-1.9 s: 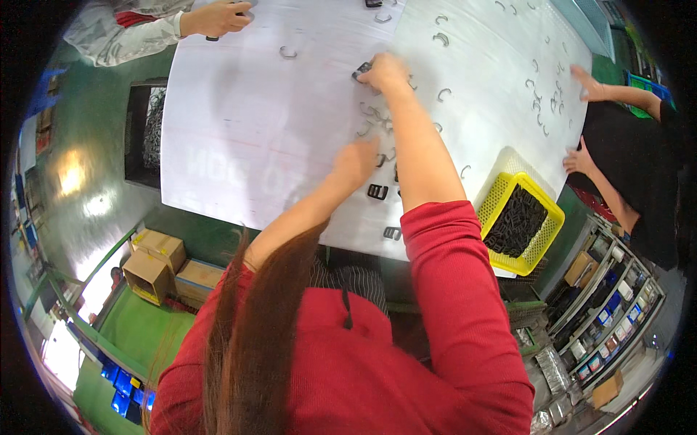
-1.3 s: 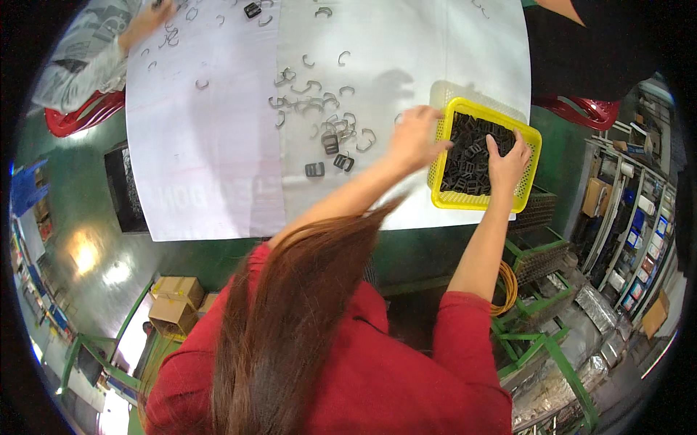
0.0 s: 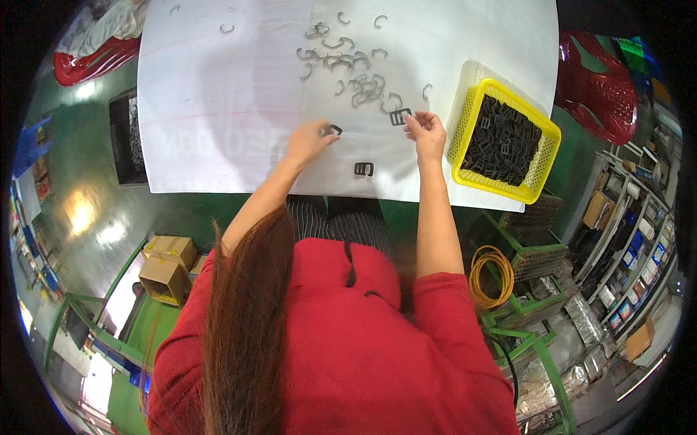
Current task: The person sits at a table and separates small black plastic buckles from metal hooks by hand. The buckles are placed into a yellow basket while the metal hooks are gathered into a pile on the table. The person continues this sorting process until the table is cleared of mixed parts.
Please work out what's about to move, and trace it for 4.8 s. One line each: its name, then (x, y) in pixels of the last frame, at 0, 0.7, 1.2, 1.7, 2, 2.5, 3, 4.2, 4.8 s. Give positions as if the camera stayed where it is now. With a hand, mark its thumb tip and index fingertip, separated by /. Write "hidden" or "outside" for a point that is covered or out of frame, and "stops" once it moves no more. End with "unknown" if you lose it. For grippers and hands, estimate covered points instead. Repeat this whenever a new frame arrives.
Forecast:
black plastic buckle: hidden hidden hidden hidden hidden hidden hidden (291, 81) (328, 75)
black plastic buckle: hidden hidden hidden hidden hidden hidden hidden (411, 59) (390, 86)
small pile of metal hooks: (348, 67) (348, 67) (317, 51) (313, 66) (313, 66) (220, 50) (217, 43) outside outside
left hand: (334, 140)/(326, 129) (357, 174)/(360, 164) (355, 180)/(359, 172) (475, 160)/(479, 130) (379, 115)/(390, 94) (266, 43)/(251, 27) (271, 50)/(256, 32) (341, 68)/(342, 57) (330, 75)/(329, 63)
right hand: (408, 116)/(416, 114) (437, 116)/(455, 102) (319, 73)/(329, 49) (525, 170)/(531, 164) (453, 88)/(462, 75) (302, 4)/outside outside (425, 29)/(423, 30) (380, 93)/(394, 83)

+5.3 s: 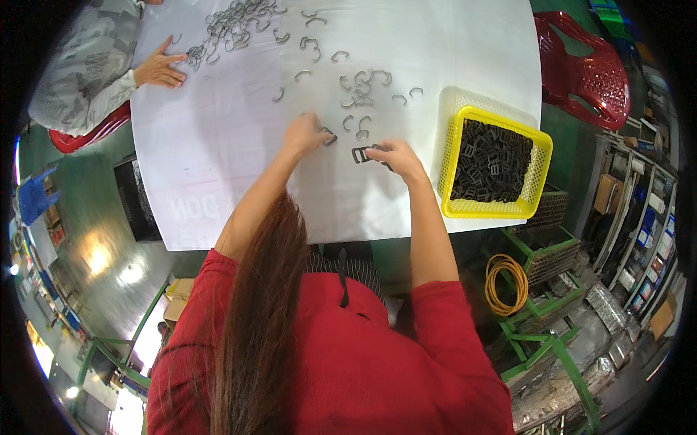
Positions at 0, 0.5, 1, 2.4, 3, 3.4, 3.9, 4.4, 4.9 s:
yellow plastic basket: (495, 163) (495, 163) (479, 161) outside stops
small pile of metal hooks: (231, 26) (231, 26) (231, 26) (231, 26) (268, 14) (244, 68) (227, 107) stops
white table cover sheet: (403, 87) (403, 87) (403, 87) (403, 87) (403, 87) (403, 87) (403, 87) (416, 29) (413, 46)
left hand: (330, 137)/(317, 129) (479, 140)/(475, 125) (375, 138)/(371, 132) (245, 127)/(205, 138) (242, 130)/(201, 140) (245, 130)/(203, 140) (244, 129)/(203, 134) (232, 136)/(204, 133) (238, 134)/(215, 127)
right hand: (367, 155)/(374, 157) (506, 166)/(525, 162) (448, 196)/(456, 191) outside (295, 12)/outside (229, 72)/(219, 59) (291, 52)/(295, 28) (294, 4)/outside outside

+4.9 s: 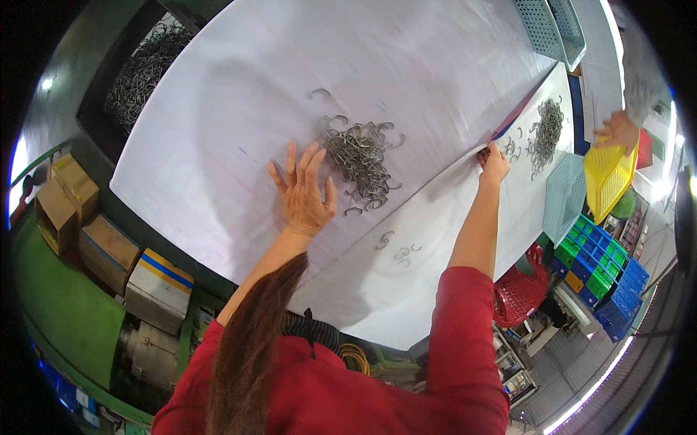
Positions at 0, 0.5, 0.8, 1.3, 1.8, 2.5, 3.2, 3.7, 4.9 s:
small pile of metal hooks: (357, 159) (357, 159) (357, 159) (357, 159) (333, 142) (245, 112) hidden hidden hidden
right hand: (490, 141)/(487, 143) (490, 142)/(498, 135) (485, 143)/(491, 134) (420, 245)/(437, 246) (343, 115)/(362, 91) (404, 197)/(417, 184) (404, 198)/(415, 184) (390, 197)/(404, 184) (561, 126)/(562, 129)

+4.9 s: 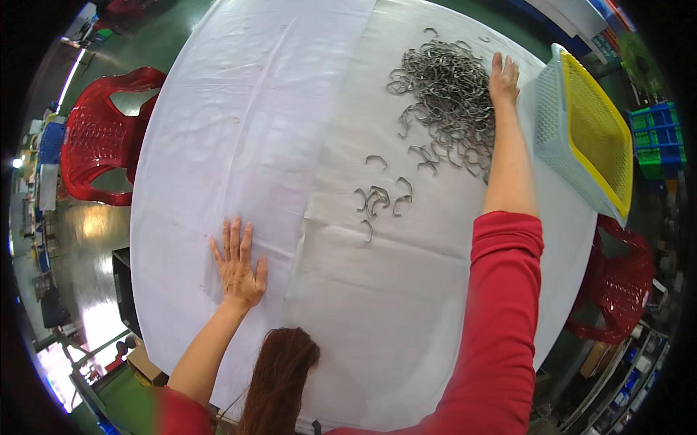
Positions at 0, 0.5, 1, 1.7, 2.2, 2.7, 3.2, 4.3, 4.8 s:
large pile of metal hooks: (449, 96) (451, 100) (371, 275) (358, 290) (358, 290) (345, 297) (339, 341) (241, 345) (135, 308)
left hand: (262, 258)/(249, 225) (261, 259)/(247, 226) (261, 262)/(246, 229) (261, 256)/(251, 226) (261, 253)/(255, 221) (262, 247)/(260, 217) (273, 243)/(271, 216) (232, 340)/(238, 332) (125, 302)/(125, 294)
right hand: (493, 55)/(507, 56) (464, 42)/(447, 38) (398, 135)/(389, 132) (326, 244)/(305, 232) (447, 158)/(434, 138) (339, 246)/(327, 220) (465, 226)/(466, 204) (236, 347)/(247, 330) (125, 314)/(123, 300)

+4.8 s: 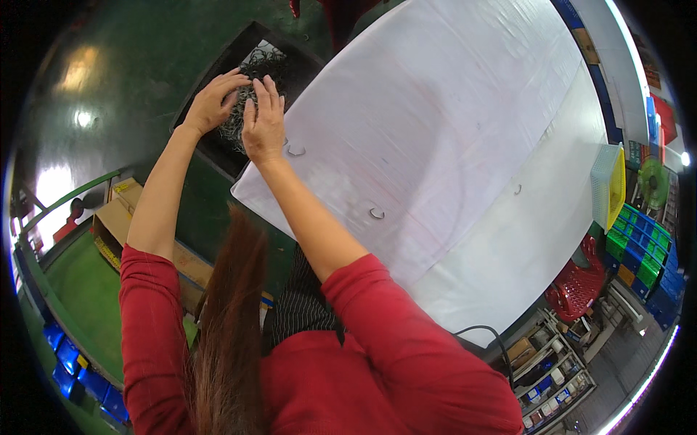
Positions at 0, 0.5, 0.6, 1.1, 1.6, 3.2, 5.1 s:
left hand: (234, 93)/(246, 80) (322, 181)/(341, 169) (356, 226)/(379, 221) (347, 169)/(359, 146) (264, 168)/(272, 146) unknown
right hand: (249, 103)/(258, 82) (502, 183)/(516, 184) (474, 174)/(491, 167) (414, 199)/(417, 183) (386, 288)/(389, 277) (228, 41)/(231, 42) (295, 46)/(299, 50)

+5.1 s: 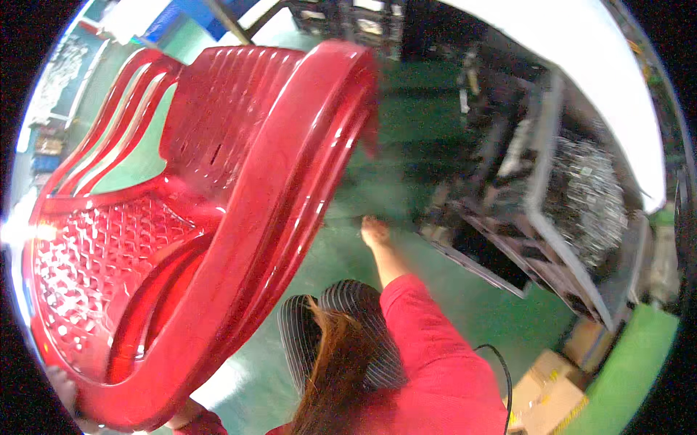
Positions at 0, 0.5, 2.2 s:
left hand: (102, 410)/(83, 370) (83, 405)/(95, 399) unknown
right hand: (364, 223)/(367, 218) (475, 309)/(472, 291) (54, 194)/(55, 195)

